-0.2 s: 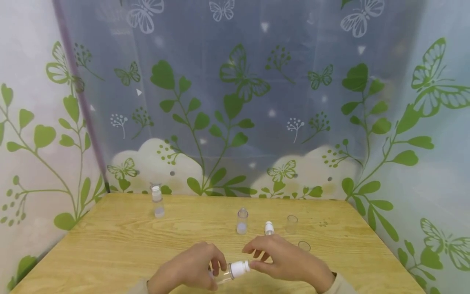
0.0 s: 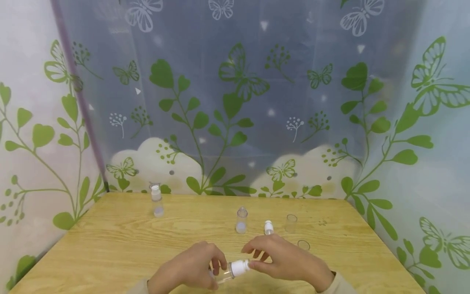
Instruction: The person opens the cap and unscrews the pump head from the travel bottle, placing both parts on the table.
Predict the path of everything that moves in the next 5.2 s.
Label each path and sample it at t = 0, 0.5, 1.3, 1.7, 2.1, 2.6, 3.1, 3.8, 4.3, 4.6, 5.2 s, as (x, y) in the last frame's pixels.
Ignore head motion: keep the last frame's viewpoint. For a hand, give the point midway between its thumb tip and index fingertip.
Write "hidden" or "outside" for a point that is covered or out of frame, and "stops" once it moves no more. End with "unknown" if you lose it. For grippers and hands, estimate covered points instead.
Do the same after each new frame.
right hand: (244, 253) (243, 255) (238, 261) (239, 262) (238, 261) (238, 261) (238, 259) (238, 265) stops

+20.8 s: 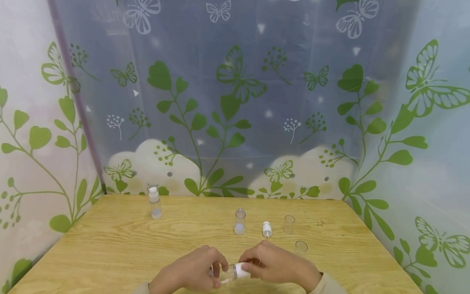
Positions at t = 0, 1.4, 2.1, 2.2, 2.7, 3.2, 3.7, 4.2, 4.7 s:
white pump head: (243, 270) (243, 268) (243, 269) (243, 268) (244, 268) (244, 267) (245, 267) (243, 265) (254, 249)
right hand: (239, 260) (239, 256) (238, 262) (238, 263) (240, 266) (240, 265) (239, 264) (238, 264) (247, 248)

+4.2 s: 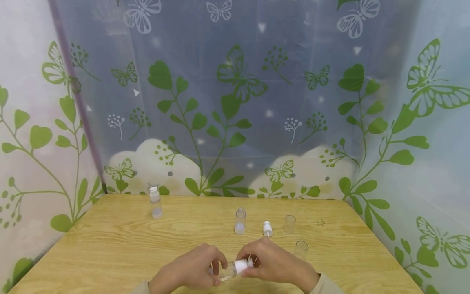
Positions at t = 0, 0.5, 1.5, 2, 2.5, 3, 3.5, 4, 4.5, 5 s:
white pump head: (244, 265) (254, 249) (265, 244) (268, 247) (274, 252) (274, 254) stops
right hand: (239, 264) (247, 248) (259, 240) (261, 240) (267, 242) stops

